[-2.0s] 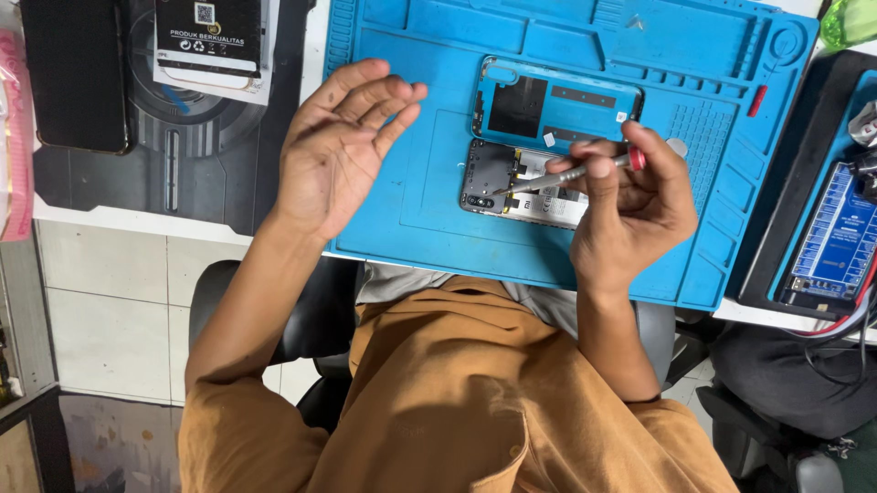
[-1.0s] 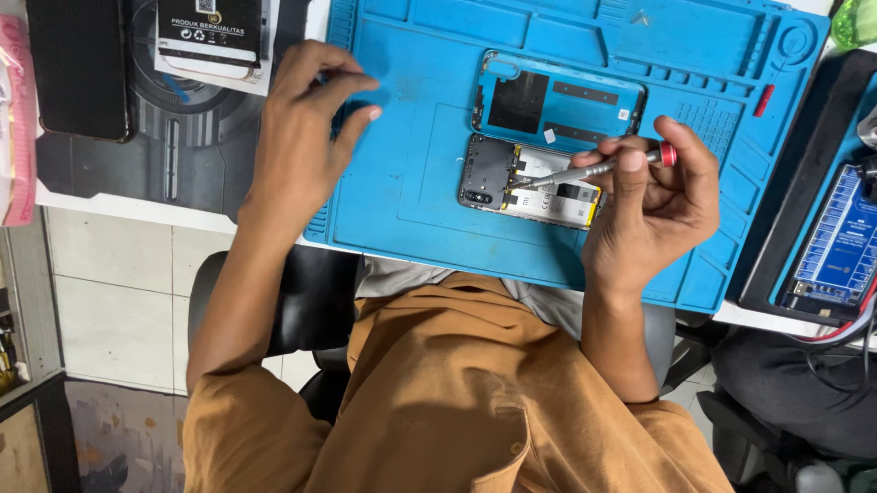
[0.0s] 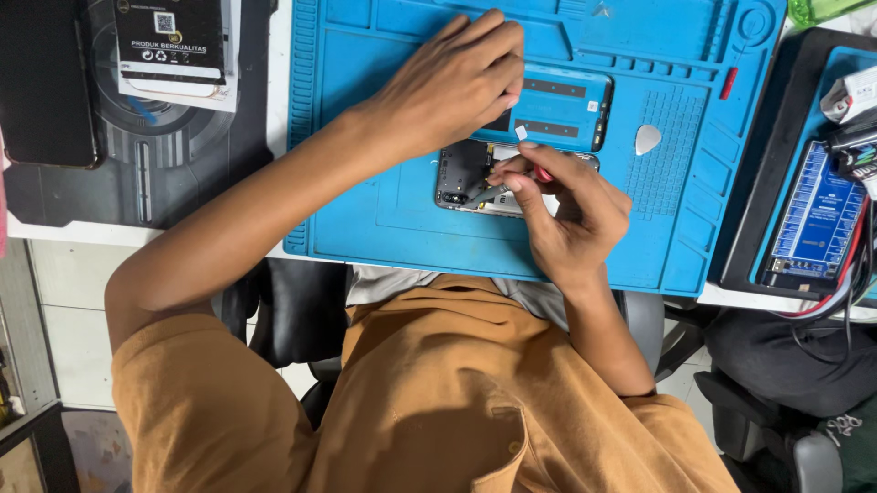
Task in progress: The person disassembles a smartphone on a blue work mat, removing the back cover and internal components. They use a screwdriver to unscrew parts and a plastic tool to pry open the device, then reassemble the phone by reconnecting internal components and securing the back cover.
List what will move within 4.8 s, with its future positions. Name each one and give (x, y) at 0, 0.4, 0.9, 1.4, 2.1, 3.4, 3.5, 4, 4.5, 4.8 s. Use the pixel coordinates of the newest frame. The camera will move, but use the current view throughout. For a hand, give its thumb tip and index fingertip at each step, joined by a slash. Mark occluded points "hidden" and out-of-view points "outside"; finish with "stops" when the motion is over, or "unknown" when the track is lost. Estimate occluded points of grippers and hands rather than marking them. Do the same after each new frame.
silver screwdriver with red cap: (502, 189) (495, 184) (489, 187) hidden hidden (471, 181) (468, 177) (452, 160) hidden hidden
left hand: (508, 99)/(499, 92) (513, 97)/(493, 90) (479, 103)/(466, 95) (439, 214)/(465, 151) (437, 204)/(465, 150) (432, 201)/(457, 155) (425, 197)/(457, 153) (433, 200)/(449, 154) (406, 195)/(458, 123) (409, 204)/(445, 120)
right hand: (509, 173)/(525, 144) (493, 174)/(509, 148) (476, 184)/(488, 156) (428, 221)/(434, 175) (447, 199)/(425, 171) (439, 198)/(425, 164) (421, 203)/(420, 169) (426, 174)/(423, 142) (420, 192)/(431, 167) (429, 177)/(432, 154)

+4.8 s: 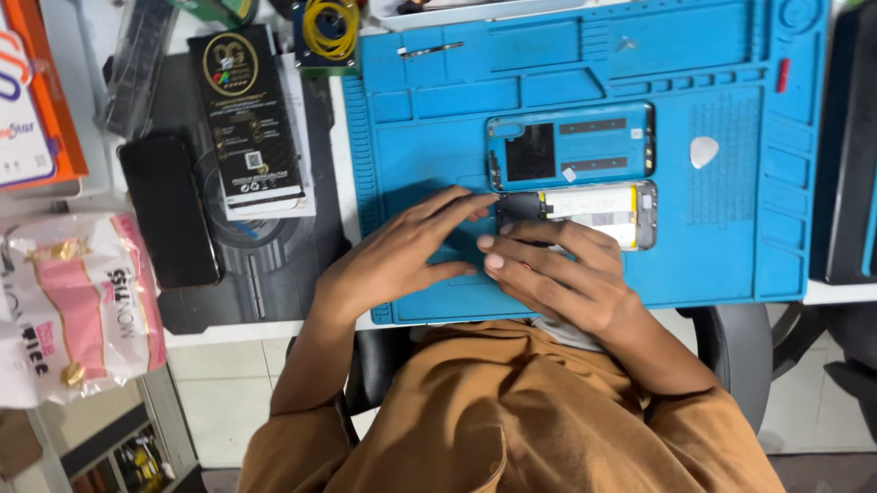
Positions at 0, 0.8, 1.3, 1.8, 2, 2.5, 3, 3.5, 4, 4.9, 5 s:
silver screwdriver with red cap: hidden hidden hidden (540, 275) (525, 282) (532, 263) (600, 238) (560, 236) (554, 240) (541, 248) (539, 246)
left hand: (472, 278)/(492, 198) (472, 266)/(492, 212) (467, 256)/(493, 214) (467, 271)/(483, 223) (471, 275)/(488, 235) (495, 281)/(503, 257) (515, 242)/(510, 233) (547, 188)/(548, 179) (548, 183)/(561, 169) (510, 277)/(511, 242) (512, 273)/(514, 237)
right hand: (490, 263)/(492, 251) (492, 275)/(495, 253) (513, 274)/(515, 251) (515, 273)/(521, 240) (509, 289)/(511, 255) (521, 270)/(526, 229) (583, 239)/(641, 199) (545, 242)/(569, 198) (519, 275)/(503, 265) (543, 245)/(532, 212) (531, 253)/(535, 213)

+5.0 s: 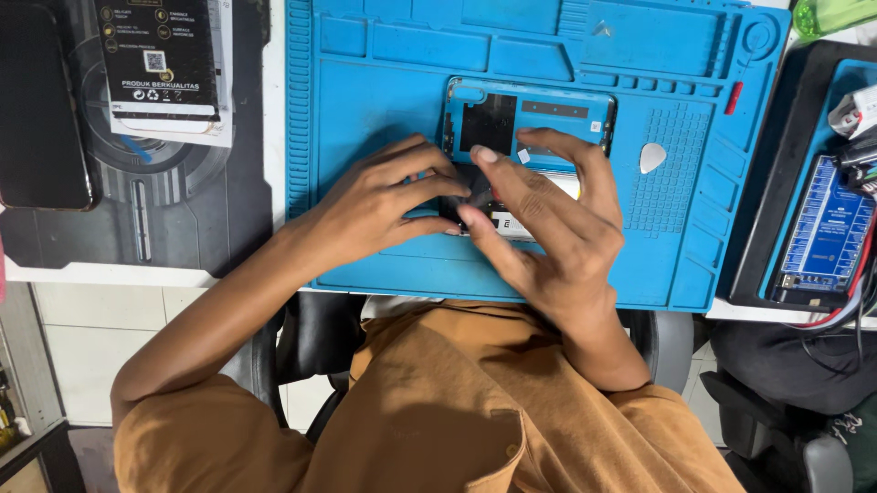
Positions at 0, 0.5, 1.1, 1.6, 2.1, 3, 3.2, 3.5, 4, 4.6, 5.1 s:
silver screwdriver with red cap: (485, 197) (484, 208) (483, 204) hidden hidden (501, 202) (500, 199) (501, 197) (514, 200) (470, 214) (480, 236)
left hand: (454, 233)/(460, 193) (452, 231)/(454, 199) (452, 230)/(457, 202) (451, 226)/(457, 198) (451, 219)/(457, 191) (452, 201)/(456, 186) (450, 203)/(458, 188) (454, 209)/(459, 191) (443, 206)/(444, 194) (471, 140)/(476, 124) (504, 144)/(516, 132)
right hand: (476, 206)/(486, 156) (479, 204)/(473, 164) (476, 204)/(470, 161) (473, 204)/(469, 162) (462, 216)/(462, 172) (491, 200)/(513, 161) (487, 199)/(504, 158) (486, 199)/(506, 155) (499, 196)/(530, 160) (464, 217)/(462, 182) (434, 232)/(422, 210)

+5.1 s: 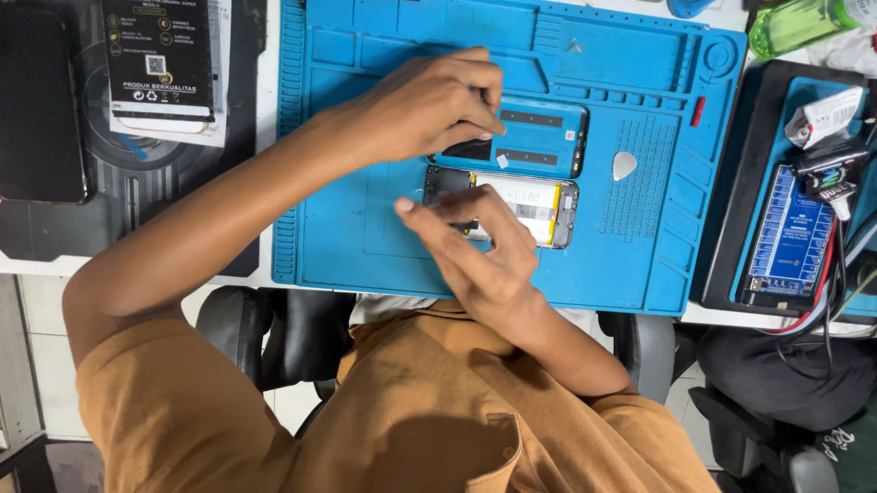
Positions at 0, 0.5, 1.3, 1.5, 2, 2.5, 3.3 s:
silver screwdriver with red cap: (458, 227) hidden hidden hidden (442, 216) (445, 219) (471, 197)
left hand: (485, 148)/(496, 137) (465, 138)/(467, 116) (487, 132)/(491, 123) (464, 120)/(469, 110) (418, 212)/(428, 188) (426, 225)/(440, 203) (424, 219)/(438, 203)
right hand: (415, 225)/(401, 200) (393, 253)/(384, 213) (407, 240)/(404, 198) (438, 211)/(420, 170) (451, 209)/(429, 178) (431, 210)/(435, 177) (463, 201)/(483, 148)

